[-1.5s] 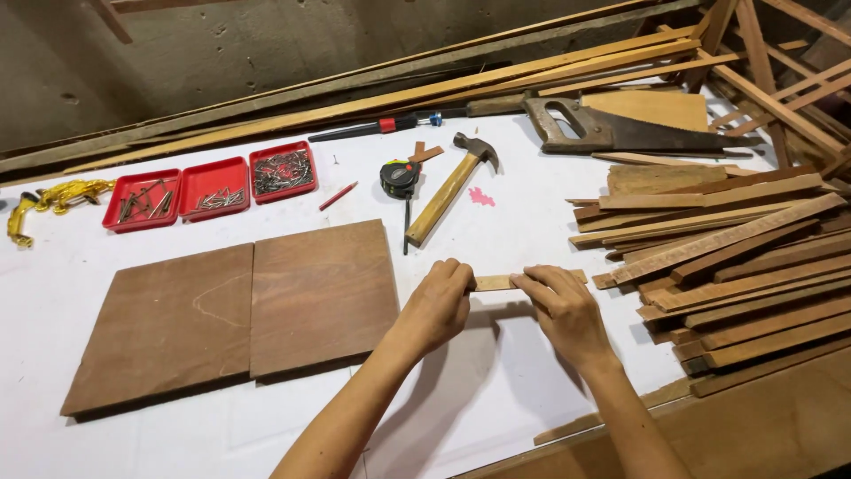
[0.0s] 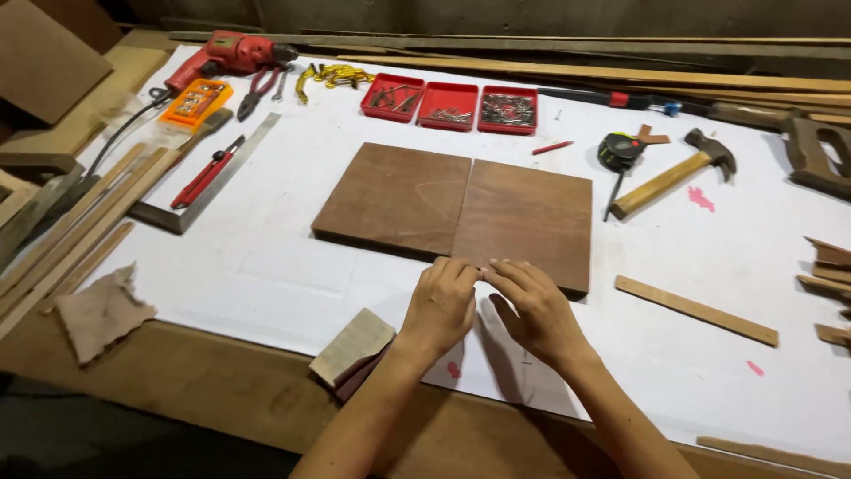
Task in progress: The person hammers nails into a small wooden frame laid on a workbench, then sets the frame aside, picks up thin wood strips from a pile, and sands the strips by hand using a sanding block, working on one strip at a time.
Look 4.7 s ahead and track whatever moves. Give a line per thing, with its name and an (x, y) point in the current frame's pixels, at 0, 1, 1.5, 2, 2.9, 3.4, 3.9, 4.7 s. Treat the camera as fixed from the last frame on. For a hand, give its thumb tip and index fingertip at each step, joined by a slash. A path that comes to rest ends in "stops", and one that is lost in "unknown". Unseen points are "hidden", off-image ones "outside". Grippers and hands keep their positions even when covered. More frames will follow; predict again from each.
thin short wood strip: (695, 311) (695, 311) (695, 311) (729, 311) (753, 301) (750, 285) (762, 296) (743, 287)
sandpaper sanding block: (355, 354) (419, 309) (620, 284) (708, 288) (733, 265) (724, 241) (750, 266) (700, 246)
left hand: (467, 288)/(478, 275) (429, 335)/(426, 306) (616, 316)/(625, 287) (697, 321)/(700, 299) (728, 287)/(727, 281) (703, 259)/(719, 252) (722, 287)/(745, 274) (683, 270)/(696, 259)
right hand: (494, 299)/(487, 272) (445, 326)/(433, 303) (636, 312)/(633, 284) (720, 319)/(730, 284) (755, 318)/(819, 286) (760, 317)/(827, 288) (772, 316)/(827, 287) (773, 330)/(828, 288)

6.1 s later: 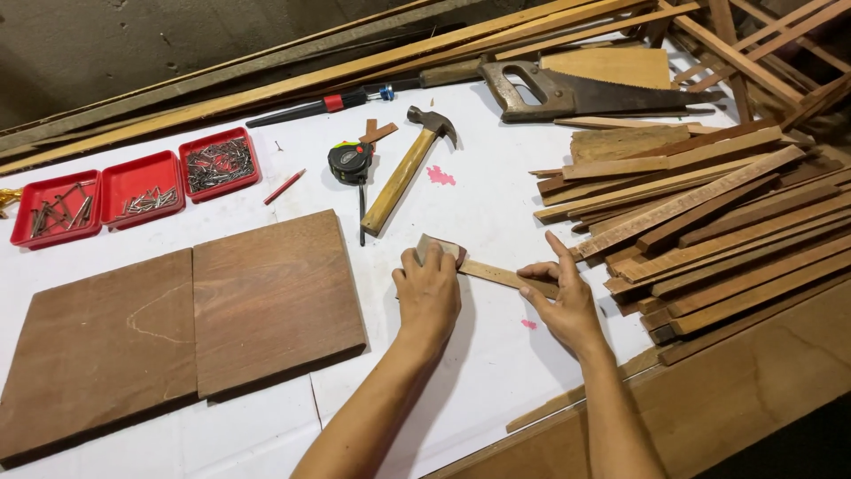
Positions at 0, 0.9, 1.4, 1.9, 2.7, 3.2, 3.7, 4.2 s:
sandpaper sanding block: (439, 254) (484, 259) (436, 249) (461, 254) (480, 262) (484, 263) (415, 254) (455, 256)
left hand: (443, 281)/(446, 268) (487, 284)/(487, 276) (437, 272)/(441, 259) (460, 277)/(467, 261) (484, 287)/(490, 258) (485, 283)/(493, 260) (417, 269)/(424, 241) (457, 279)/(468, 247)
right hand: (519, 288)/(549, 232) (519, 288)/(545, 233) (517, 285)/(542, 232) (518, 288)/(541, 236) (513, 288)/(517, 283) stops

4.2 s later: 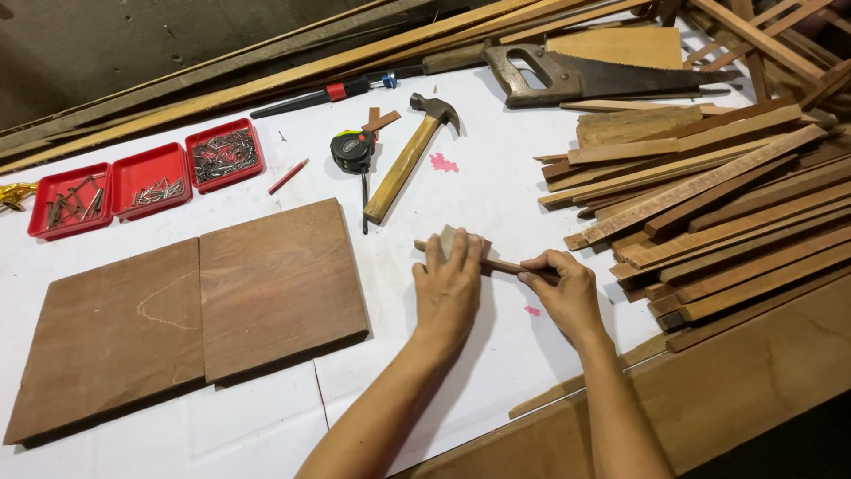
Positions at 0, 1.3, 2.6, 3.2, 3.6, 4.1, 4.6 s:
thin short wood strip: (489, 263) (469, 257) (469, 257) (479, 266) (468, 260) (479, 268) (464, 268)
sandpaper sanding block: (461, 246) (489, 256) (485, 256) (463, 248) (417, 247) (464, 257) (475, 260)
left hand: (463, 269)/(474, 237) (493, 281)/(495, 250) (488, 278)/(492, 248) (471, 268)/(473, 242) (422, 266)/(424, 238) (466, 280)/(471, 248) (480, 282)/(487, 252)
right hand: (520, 277)/(522, 271) (529, 275)/(514, 267) stops

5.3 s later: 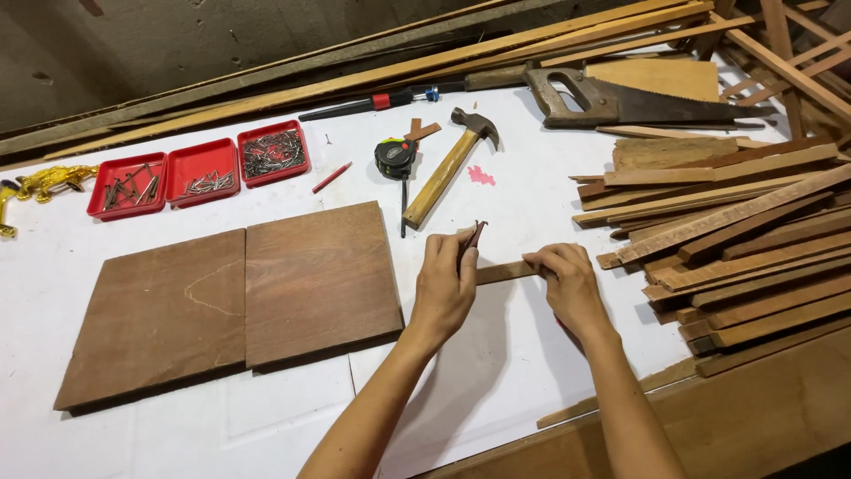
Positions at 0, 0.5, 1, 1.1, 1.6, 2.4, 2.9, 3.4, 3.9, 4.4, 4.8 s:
thin short wood strip: (503, 273) (480, 269) (492, 259) (491, 259) (471, 267) (474, 264) (474, 265) (479, 261) (475, 265) stops
sandpaper sanding block: (469, 245) (487, 265) (468, 273) (469, 273) (526, 244) (529, 242) (521, 248) (478, 265) (532, 242) (510, 248) (492, 257)
left hand: (473, 250)/(472, 236) (470, 255)/(476, 251) (436, 284)/(441, 278) (441, 285)/(442, 277) (431, 286)/(436, 290) (432, 280)/(438, 286) stops
right hand: (545, 268)/(527, 258) (477, 281)/(506, 237) (459, 301)/(465, 269) (461, 298)/(466, 270) (519, 264)/(524, 244) (526, 260)/(527, 240) (517, 267)/(515, 248) (473, 290)/(471, 266) (528, 261)/(530, 242) (504, 268)/(501, 246) (499, 280)/(493, 251)

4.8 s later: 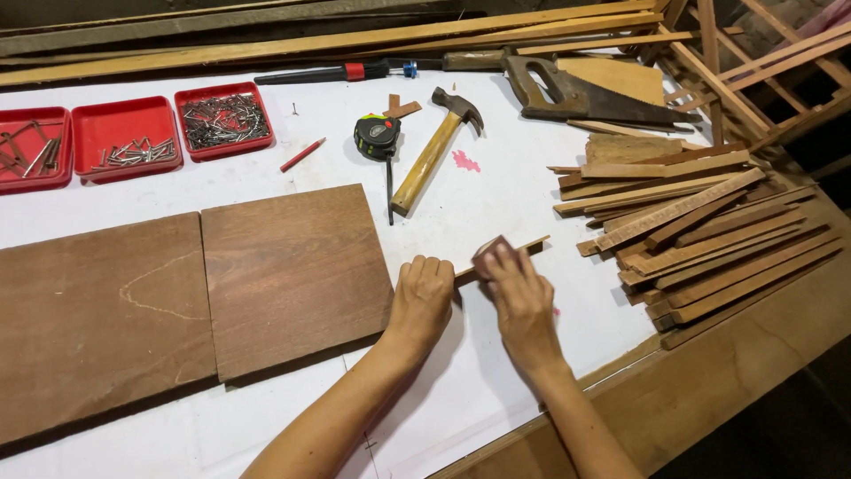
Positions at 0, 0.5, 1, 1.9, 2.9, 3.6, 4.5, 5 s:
thin short wood strip: (475, 271) (481, 271) (499, 263) (475, 271) (490, 268) (508, 278) (494, 274) (506, 280)
sandpaper sanding block: (493, 258) (530, 239) (479, 273) (499, 259) (540, 249) (560, 259) (525, 266) (482, 275)
left hand: (429, 279)/(440, 288) (428, 279)/(438, 291) (439, 285)/(444, 290) (436, 286)/(442, 297) (432, 280)/(445, 283) (444, 277)/(456, 282) (447, 265)/(465, 253) (496, 271)/(479, 244)
right hand: (500, 281)/(494, 252) (526, 260)/(523, 240) (477, 299)/(472, 276) (500, 283)/(492, 262) (536, 269)/(534, 249) (554, 279)/(554, 259) (522, 284)/(523, 261) (504, 284)/(492, 256)

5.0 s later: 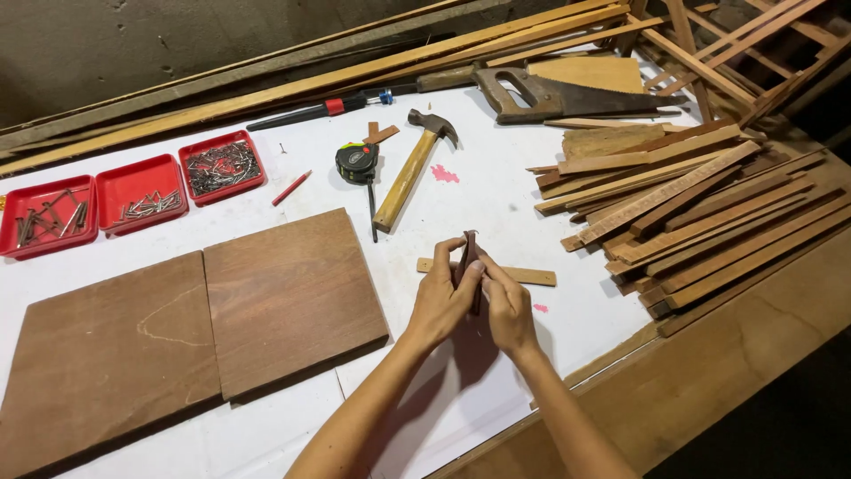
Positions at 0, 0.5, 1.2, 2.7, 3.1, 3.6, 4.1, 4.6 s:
thin short wood strip: (495, 273) (505, 266) (533, 276) (508, 259) (513, 264) (523, 271) (516, 263) (513, 265)
sandpaper sanding block: (469, 270) (502, 270) (499, 241) (534, 270) (476, 232) (507, 249) (523, 247) (474, 229)
left hand: (477, 263)/(462, 241) (512, 295)/(509, 269) (503, 259)/(502, 237) (529, 291)/(532, 262) (476, 250)/(478, 227) (500, 273)/(506, 244) (527, 270)/(527, 244) (474, 247)/(475, 223)
right hand: (492, 276)/(480, 252) (532, 302)/(533, 288) (554, 301)/(557, 288) (548, 298)/(553, 292) (549, 297)/(553, 290) (548, 295)/(554, 288) stops

